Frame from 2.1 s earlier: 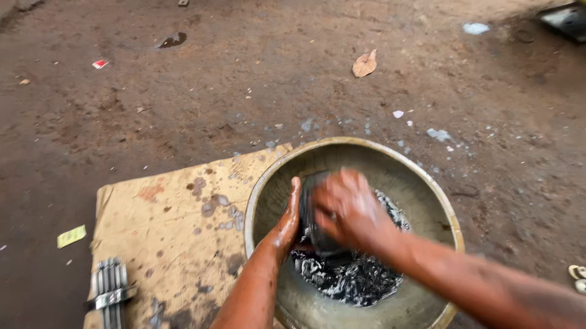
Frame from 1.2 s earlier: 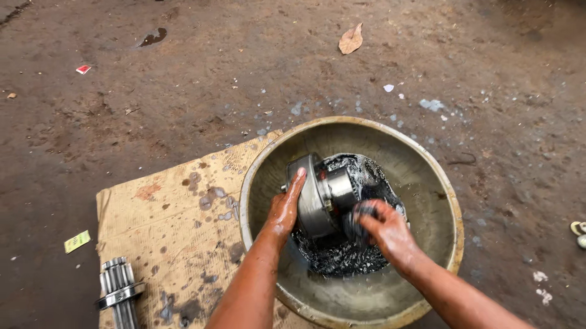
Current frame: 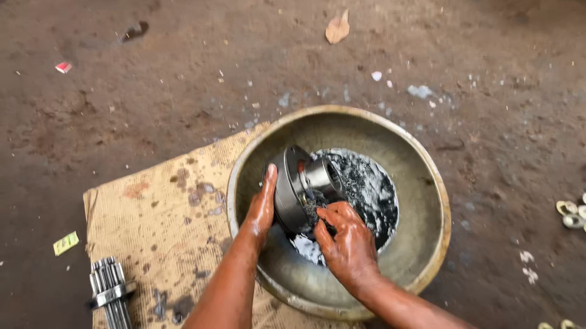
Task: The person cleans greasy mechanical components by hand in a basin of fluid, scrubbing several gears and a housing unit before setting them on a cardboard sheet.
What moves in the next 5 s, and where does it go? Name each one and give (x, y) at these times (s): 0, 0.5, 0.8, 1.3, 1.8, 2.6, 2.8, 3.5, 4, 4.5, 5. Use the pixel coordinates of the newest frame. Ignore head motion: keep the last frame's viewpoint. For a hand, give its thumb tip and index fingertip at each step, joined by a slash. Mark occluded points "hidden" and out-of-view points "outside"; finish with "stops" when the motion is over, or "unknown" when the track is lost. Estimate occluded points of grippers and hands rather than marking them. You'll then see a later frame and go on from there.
round steel gear housing: (302, 189) (308, 201) (304, 196) (304, 197) (298, 196) (303, 203) stops
dark scrubbing rag: (320, 219) (365, 212) (383, 181) hidden hidden hidden hidden hidden hidden hidden (351, 265)
left hand: (270, 172)/(289, 188) (284, 182)/(291, 196) (274, 178)/(294, 195) (277, 178)/(293, 198) (275, 178)/(292, 195) (274, 189)/(292, 209) (279, 191)/(296, 213) (279, 191)/(295, 213) (277, 186)/(292, 201) (278, 183)/(295, 204) (280, 181)/(293, 192)
right hand: (323, 235)/(324, 224) (377, 196)/(369, 198) (394, 160)/(384, 159) (380, 233)/(365, 216) (350, 208)/(345, 199) (330, 170)/(322, 171) (315, 162)/(305, 158) (326, 172)/(323, 173) (345, 198)/(338, 207) (361, 235)/(362, 207) (354, 273)/(346, 257)

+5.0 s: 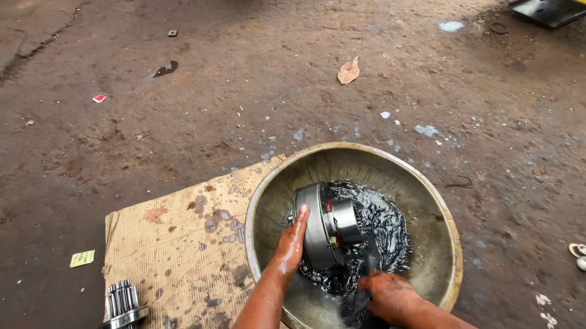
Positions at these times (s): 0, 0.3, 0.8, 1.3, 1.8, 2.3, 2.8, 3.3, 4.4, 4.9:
round steel gear housing: (324, 225) (323, 224) (323, 242) (328, 235) (332, 224) (339, 233) (330, 226) (332, 226) (342, 241) (344, 238)
dark scrubbing rag: (366, 294) (373, 252) (316, 185) (327, 166) (374, 202) (347, 197) (380, 258) (379, 279) (349, 221) (343, 195)
left hand: (303, 206)/(311, 217) (302, 205)/(313, 218) (306, 209)/(316, 221) (310, 210)/(316, 225) (310, 207)/(321, 222) (317, 212)/(317, 223) (315, 207)/(321, 225) (313, 205)/(320, 222) (325, 206)/(340, 217) (328, 212)/(331, 213)
right hand: (370, 303)/(361, 286) (353, 230)/(344, 247) (291, 180)/(304, 187) (303, 168)/(309, 180) (363, 195)/(359, 189) (342, 199)/(346, 198) (386, 263)/(380, 253) (387, 278)/(376, 261) (331, 202)/(326, 199) (331, 211)/(312, 181)

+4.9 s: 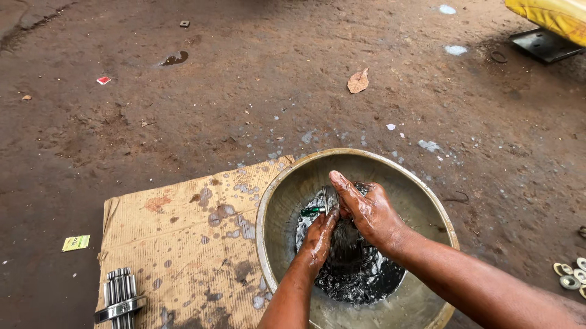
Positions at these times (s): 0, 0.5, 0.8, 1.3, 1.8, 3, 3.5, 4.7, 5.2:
round steel gear housing: (346, 236) (347, 222) (343, 221) (355, 223) (370, 245) (384, 264) (397, 260) (388, 276) (384, 265)
dark scrubbing rag: (358, 192) (403, 223) (380, 259) hidden hidden (398, 238) (392, 236) (376, 267) (377, 287)
left hand: (334, 209)/(333, 211) (335, 204)/(338, 211) (335, 199)/(336, 211) (359, 199)/(346, 209) (383, 267)/(354, 229) (415, 317)/(393, 259) (397, 256)/(358, 222) (349, 243)/(344, 235) (345, 245)/(341, 237)
right hand: (344, 206)/(329, 176) (391, 215)/(401, 218) (380, 276)/(381, 262) (392, 278)/(387, 264) (398, 256)/(394, 238) (402, 245)/(398, 233) (390, 230)/(396, 225) (377, 273)/(372, 261) (375, 291)/(373, 282)

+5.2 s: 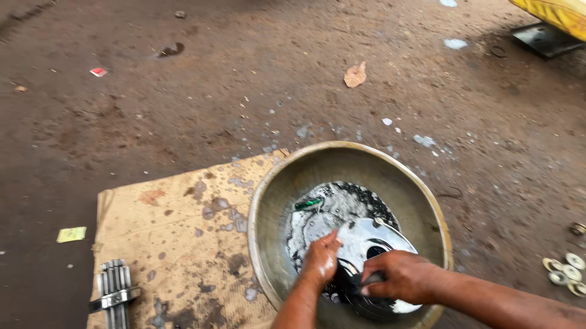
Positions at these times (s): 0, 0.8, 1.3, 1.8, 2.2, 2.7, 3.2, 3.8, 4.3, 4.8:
dark scrubbing rag: (366, 281) (404, 242) (372, 273) (351, 270) (389, 239) (411, 278) (397, 211) (382, 203) (369, 192) (373, 203)
left hand: (337, 240)/(334, 232) (342, 237)/(331, 229) (341, 238)/(332, 229) (340, 236)/(332, 228) (343, 239)/(335, 228) (344, 240)/(336, 228) (341, 238)/(330, 230) (341, 241)/(333, 231) (342, 234)/(331, 229) (354, 244)/(343, 249)
right hand: (364, 285)/(362, 276) (402, 251)/(397, 241) (371, 288)/(373, 275) (346, 280)/(346, 264) (385, 244)/(381, 232) (398, 279)/(398, 272) (400, 208)/(413, 211) (376, 196)/(383, 196) (371, 184)/(375, 200) (368, 258)/(367, 224)

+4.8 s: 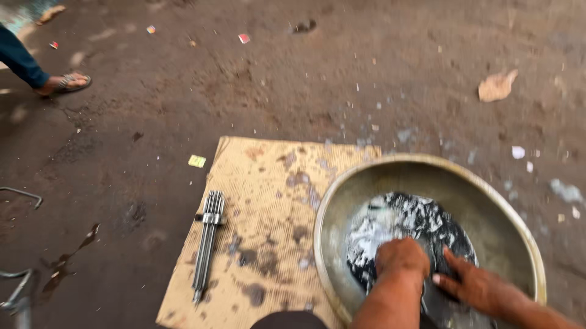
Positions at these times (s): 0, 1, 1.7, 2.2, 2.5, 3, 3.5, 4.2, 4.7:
round steel gear housing: (438, 283) (449, 287) (443, 287) (441, 291) (445, 292) (438, 290) (443, 298) stops
dark scrubbing rag: (456, 223) (454, 253) (469, 256) (469, 261) (472, 262) (459, 262) hidden hidden hidden
left hand: (417, 254)/(405, 254) (435, 243)/(401, 230) (439, 266)/(401, 223) (435, 264)/(397, 225) (438, 266)/(399, 226) (436, 267)/(399, 228) (438, 276)/(400, 238) (436, 274)/(399, 236) (436, 275)/(400, 243)
right hand: (430, 273)/(442, 241) (454, 258)/(451, 240) (469, 267)/(471, 254) (477, 269)/(473, 249) (472, 272)/(467, 253) (464, 271)/(467, 253) (460, 250)/(457, 260) stops

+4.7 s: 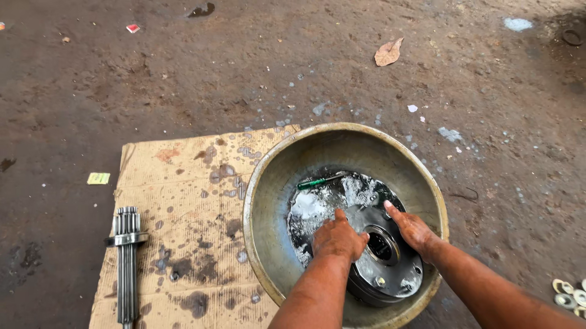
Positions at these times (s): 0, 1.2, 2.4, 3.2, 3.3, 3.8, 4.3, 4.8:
dark scrubbing rag: hidden (400, 217) hidden hidden hidden hidden (400, 194) (376, 212)
left hand: (368, 234)/(335, 213) (374, 241)/(339, 215) (377, 242)/(340, 212) (377, 243)/(339, 215) (377, 243)/(340, 214) (362, 238)/(335, 205) (356, 229)/(327, 209) (353, 220)/(333, 210)
right hand: (389, 204)/(391, 215) (402, 199)/(398, 209) (392, 205)/(396, 215) (390, 206)/(396, 217) (390, 205)/(395, 215) (401, 197)/(398, 200) (387, 193)/(391, 203) (377, 204)/(372, 192)

